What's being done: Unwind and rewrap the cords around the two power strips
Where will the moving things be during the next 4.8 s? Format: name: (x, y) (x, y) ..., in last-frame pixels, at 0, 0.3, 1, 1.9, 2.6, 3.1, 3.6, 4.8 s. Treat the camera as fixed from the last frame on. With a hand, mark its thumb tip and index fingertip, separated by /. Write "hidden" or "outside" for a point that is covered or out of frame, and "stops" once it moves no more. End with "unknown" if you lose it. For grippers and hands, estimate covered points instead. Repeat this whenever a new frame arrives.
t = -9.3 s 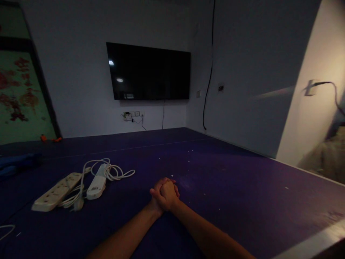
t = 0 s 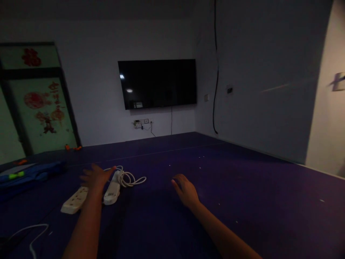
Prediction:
white power strip with blue sockets and cord: (113, 189) (113, 189) (114, 189) (117, 186) (124, 176) (156, 174) (157, 201) (159, 199)
right hand: (173, 181)/(172, 180) (171, 184)/(170, 186) (170, 185)/(170, 188) (170, 186)/(170, 190) (171, 185)/(169, 183) (174, 173)/(167, 173) (161, 190)/(159, 188) (164, 188)/(162, 185)

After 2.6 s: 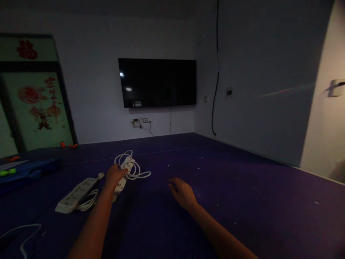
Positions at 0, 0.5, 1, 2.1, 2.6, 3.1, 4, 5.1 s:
white power strip with blue sockets and cord: (123, 175) (156, 174) (156, 201) (159, 199) (162, 203) (162, 206) (163, 204) (169, 228)
left hand: (126, 170)/(122, 167) (156, 172)/(162, 170) (157, 194)/(164, 190) (153, 193)/(160, 194) (155, 194)/(165, 199) (156, 194)/(166, 200) (156, 194)/(162, 200) unknown
right hand: (170, 185)/(167, 183) (174, 173)/(166, 172) (160, 190)/(158, 188) (163, 188)/(161, 184) (186, 179)/(179, 172) (189, 182)/(185, 180) (192, 184)/(187, 185) (160, 214)/(158, 192)

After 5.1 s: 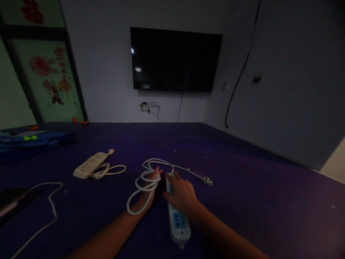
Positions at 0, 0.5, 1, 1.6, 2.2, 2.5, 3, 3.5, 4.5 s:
right hand: (167, 193)/(166, 174) (165, 186)/(156, 174) (172, 169)/(172, 175) (183, 166)/(181, 164) (183, 170)/(176, 163) (182, 170)/(176, 163) (180, 171)/(175, 162) (175, 173)/(170, 162) (177, 170)/(173, 161)

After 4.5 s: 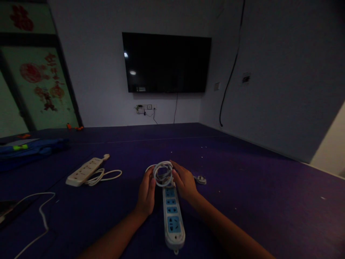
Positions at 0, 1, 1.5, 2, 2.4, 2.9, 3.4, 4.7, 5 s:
left hand: (154, 179)/(155, 167) (159, 181)/(157, 175) (154, 177)/(156, 174) (155, 176)/(156, 174) (156, 177)/(155, 178) (152, 175)/(151, 178) (149, 176)/(150, 175) (151, 176)/(150, 170) (164, 186)/(152, 168)
right hand: (172, 172)/(168, 162) (166, 178)/(165, 165) (166, 174)/(165, 168) (166, 175)/(166, 168) (166, 177)/(165, 168) (162, 188)/(162, 168) (162, 186)/(162, 169) (160, 187)/(161, 173) (163, 181)/(165, 170)

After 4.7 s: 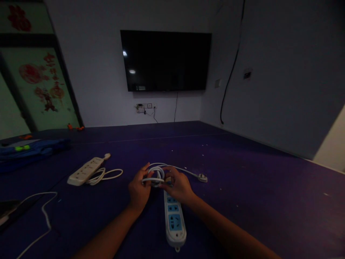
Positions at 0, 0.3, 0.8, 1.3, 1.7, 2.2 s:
left hand: (152, 174)/(151, 169) (165, 184)/(153, 166) (158, 181)/(155, 166) (159, 182)/(157, 166) (159, 182)/(157, 167) (161, 184)/(158, 170)
right hand: (161, 186)/(162, 172) (164, 180)/(165, 168) (167, 180)/(165, 169) (165, 179)/(168, 171) (164, 180)/(167, 173) (165, 180)/(168, 176)

